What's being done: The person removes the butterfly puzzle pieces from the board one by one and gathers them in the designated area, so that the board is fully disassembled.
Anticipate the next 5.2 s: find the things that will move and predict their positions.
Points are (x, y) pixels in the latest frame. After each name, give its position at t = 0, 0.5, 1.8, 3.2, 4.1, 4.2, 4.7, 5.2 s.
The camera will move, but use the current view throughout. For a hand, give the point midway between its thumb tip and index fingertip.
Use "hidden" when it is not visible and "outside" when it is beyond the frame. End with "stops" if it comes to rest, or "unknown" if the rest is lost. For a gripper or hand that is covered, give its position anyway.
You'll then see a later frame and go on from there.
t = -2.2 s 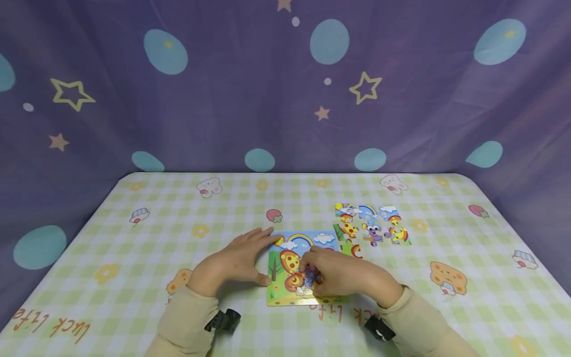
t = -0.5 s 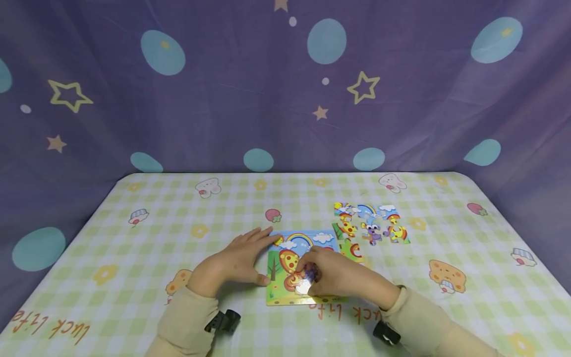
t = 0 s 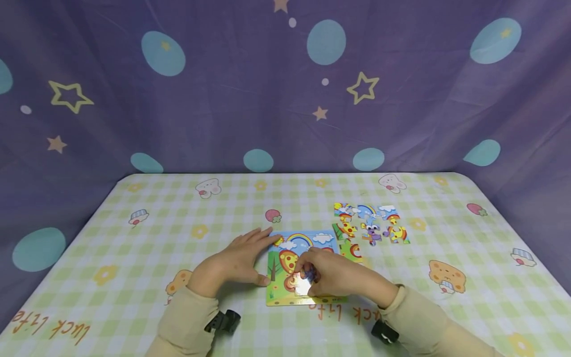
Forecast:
purple butterfly body puzzle piece: (303, 282) (303, 281) (336, 270) (374, 241) (378, 249) (377, 249) (378, 253) (378, 254)
right hand: (297, 283) (296, 282) (326, 264) (367, 235) (367, 243) (367, 243) stops

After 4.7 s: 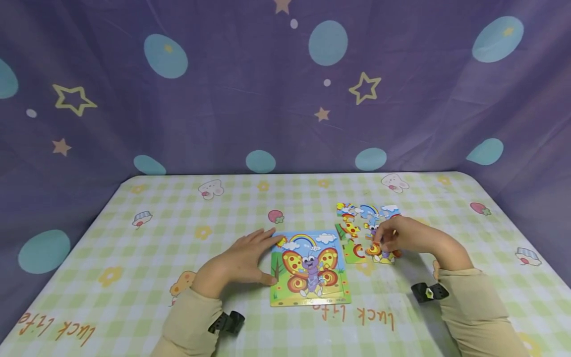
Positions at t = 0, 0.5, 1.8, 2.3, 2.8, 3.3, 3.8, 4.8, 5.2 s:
right hand: (372, 248) (369, 248) (349, 249) (336, 258) (327, 270) (323, 277) (321, 277) (320, 277) (323, 271)

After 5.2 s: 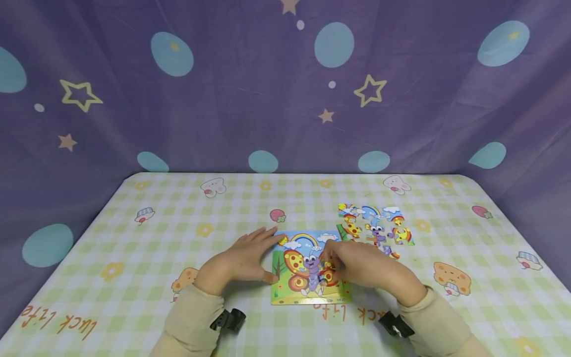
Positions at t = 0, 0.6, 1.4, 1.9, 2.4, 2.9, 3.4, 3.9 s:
red and yellow butterfly wing puzzle piece: (331, 276) (335, 276) (350, 258) (365, 251) (378, 245) (386, 244) (398, 245) (412, 253)
right hand: (325, 271) (331, 265) (347, 252) (362, 245) (373, 238) (382, 235) (394, 236) (408, 244)

